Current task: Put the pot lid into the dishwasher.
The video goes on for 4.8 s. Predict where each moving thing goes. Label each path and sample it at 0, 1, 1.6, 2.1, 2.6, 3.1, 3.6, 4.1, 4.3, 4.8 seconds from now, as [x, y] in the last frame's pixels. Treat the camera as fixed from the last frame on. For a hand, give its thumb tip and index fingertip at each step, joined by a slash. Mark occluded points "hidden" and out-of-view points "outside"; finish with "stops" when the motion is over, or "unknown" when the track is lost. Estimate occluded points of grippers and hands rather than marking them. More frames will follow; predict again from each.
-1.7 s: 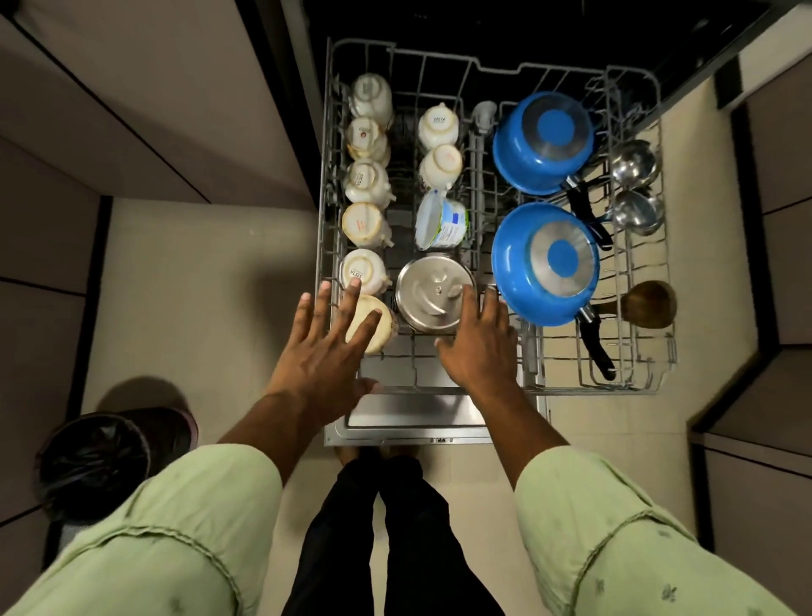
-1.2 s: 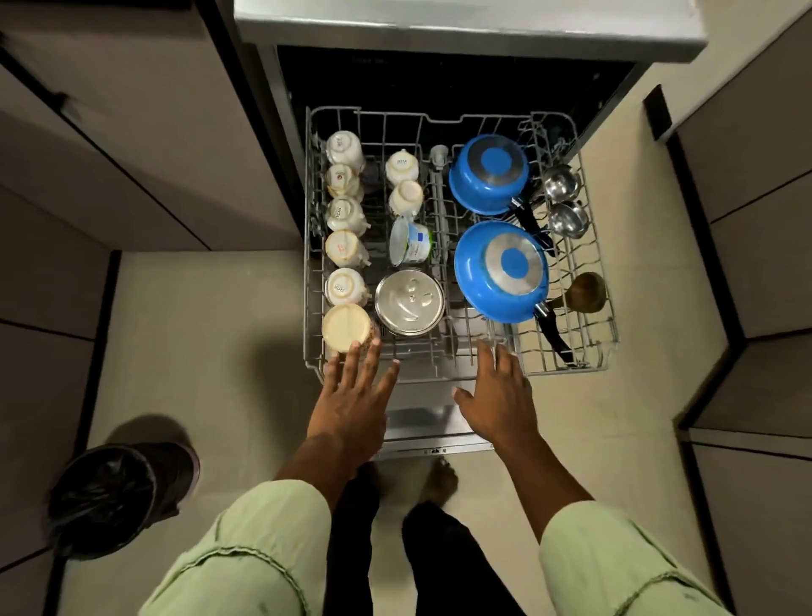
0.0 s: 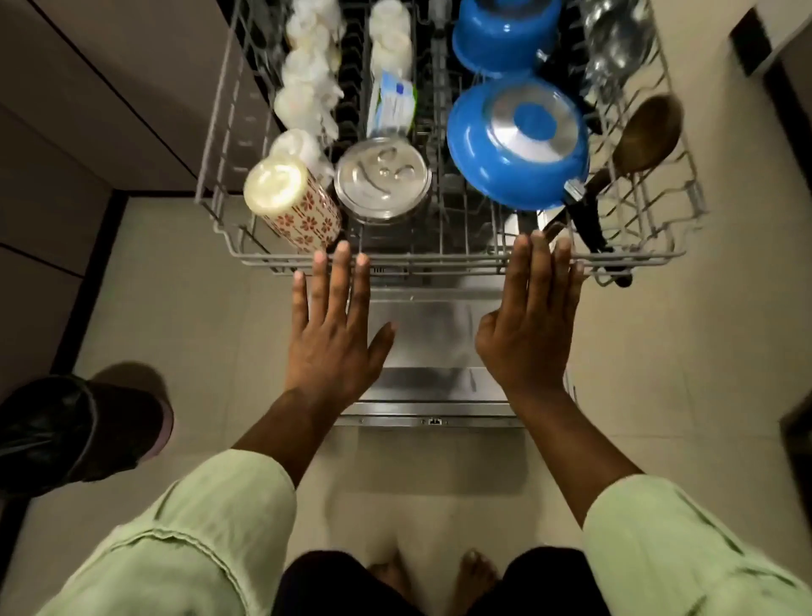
upper dishwasher rack loaded with dishes: [447, 133] [453, 139] [451, 71] [438, 31] outside outside outside [435, 5] stops
lower dishwasher wire rack: hidden hidden [424, 131] [424, 131] [424, 131] [424, 131] [424, 131] [434, 114] stops
left hand: [394, 321]/[357, 254] [407, 275]/[362, 231] [409, 203]/[375, 135] [405, 152]/[379, 78] [397, 102]/[379, 21] [395, 59]/outside [397, 52]/outside [390, 155]/[385, 113] [390, 164]/[387, 122] [390, 157]/[378, 109]
right hand: [507, 302]/[529, 237] [461, 279]/[501, 228] [445, 213]/[478, 135] [450, 155]/[475, 72] [443, 92]/[467, 10] [443, 68]/outside [453, 63]/outside [477, 154]/[486, 104] [480, 167]/[491, 121] [474, 160]/[485, 111]

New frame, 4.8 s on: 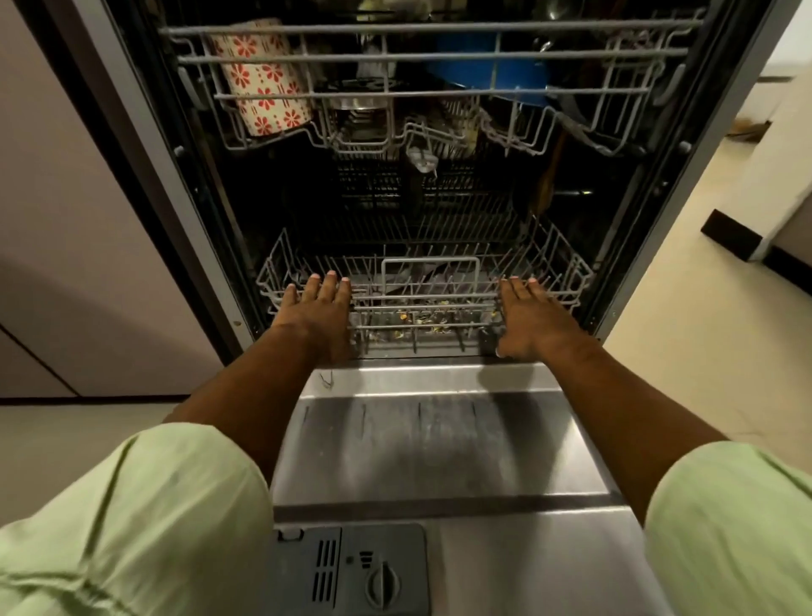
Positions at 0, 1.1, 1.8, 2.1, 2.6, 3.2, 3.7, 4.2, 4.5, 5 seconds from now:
lower dishwasher wire rack: [425, 279] [423, 314] [426, 368] [433, 411] [449, 477] [450, 479] [449, 463] stops
left hand: [360, 339]/[344, 273] [339, 443]/[324, 362] outside/[295, 549] outside outside unknown
right hand: [498, 341]/[506, 274] [522, 421]/[535, 359] outside/[609, 524] outside outside unknown

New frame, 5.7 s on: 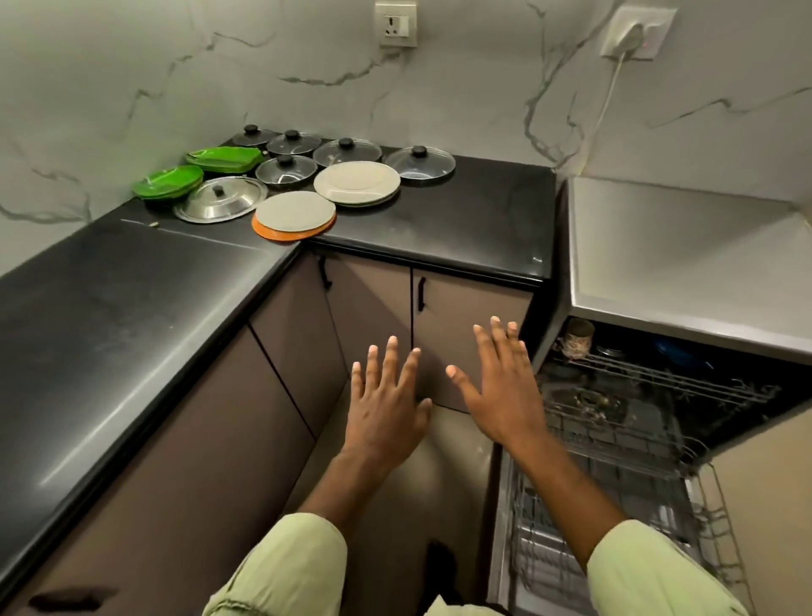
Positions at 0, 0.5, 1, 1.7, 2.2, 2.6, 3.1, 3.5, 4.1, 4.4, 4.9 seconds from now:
large glass pot lid with black knob: [420, 163] [420, 163] [420, 163] [420, 163] [420, 163] [420, 163] [420, 163] [423, 156] [428, 133] [453, 142] [452, 191]
left hand: [431, 396]/[414, 340] [373, 310]/[358, 272] [351, 249]/[341, 218] [380, 209]/[377, 185] [415, 222]/[410, 193] [414, 228]/[414, 196] [413, 228]/[413, 196] [413, 227]/[414, 196] [414, 225]/[414, 194] [413, 224]/[414, 193] [413, 199]/[400, 176]
right hand: [452, 364]/[482, 319] [378, 281]/[395, 249] [358, 230]/[375, 201] [380, 196]/[388, 170] [413, 183]/[413, 157] [414, 182]/[410, 159] [419, 182]/[403, 168] [424, 176]/[409, 172] [436, 134]/[424, 113] [465, 128]/[469, 127] [476, 184]/[479, 182]

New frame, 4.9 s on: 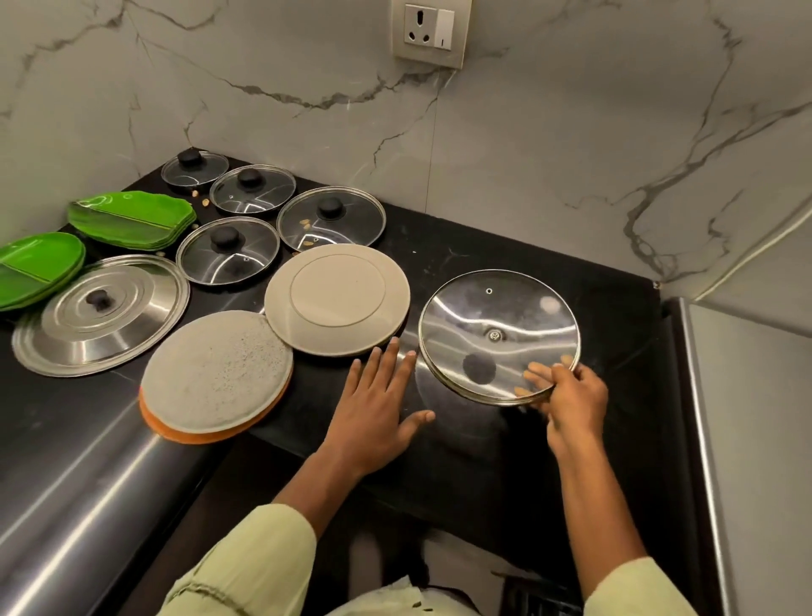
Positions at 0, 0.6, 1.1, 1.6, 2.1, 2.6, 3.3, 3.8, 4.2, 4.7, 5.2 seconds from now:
large glass pot lid with black knob: [499, 337] [489, 461] outside outside outside hidden hidden outside outside outside outside
left hand: [433, 409]/[412, 345] [361, 583]/[351, 477] outside outside unknown
right hand: [552, 368]/[556, 357] [520, 561]/[547, 556] outside outside unknown

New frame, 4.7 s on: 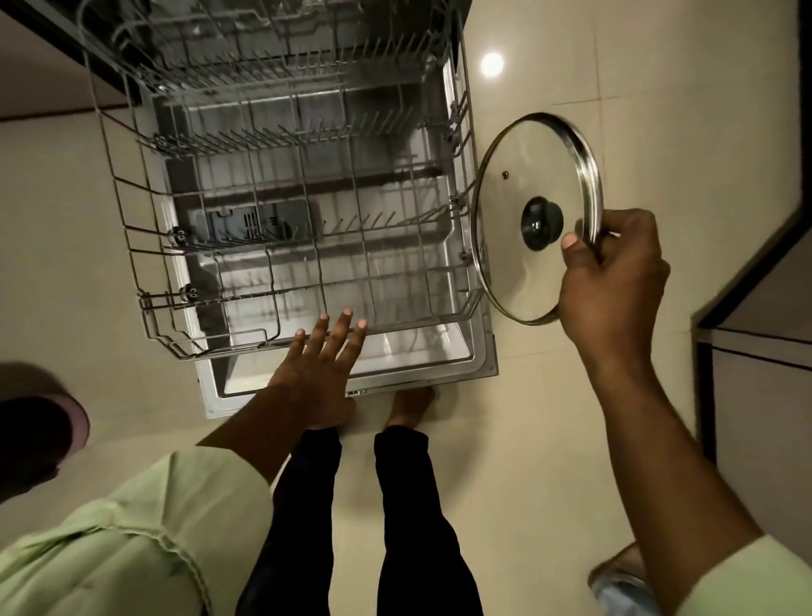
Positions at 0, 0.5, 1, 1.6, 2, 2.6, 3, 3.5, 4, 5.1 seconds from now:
large glass pot lid with black knob: [537, 220] [513, 224] [486, 224] [470, 219] [466, 219] [436, 211] [437, 207] [458, 236] [456, 234] [433, 215]
left hand: [357, 394]/[360, 317] [355, 396]/[363, 316] [356, 397]/[363, 317] [357, 394]/[363, 316] [361, 391]/[364, 315] [356, 386]/[362, 313] [347, 386]/[356, 316] [349, 389]/[357, 316] [347, 389]/[358, 317] [337, 381]/[345, 316]
right hand: [570, 235]/[592, 220] [545, 226]/[566, 216] [516, 219]/[538, 212] [498, 205]/[516, 192] [491, 202]/[515, 191] [469, 253]/[507, 203] [459, 246]/[475, 230] [482, 276]/[501, 273] [475, 284]/[499, 272] [430, 308]/[446, 310]

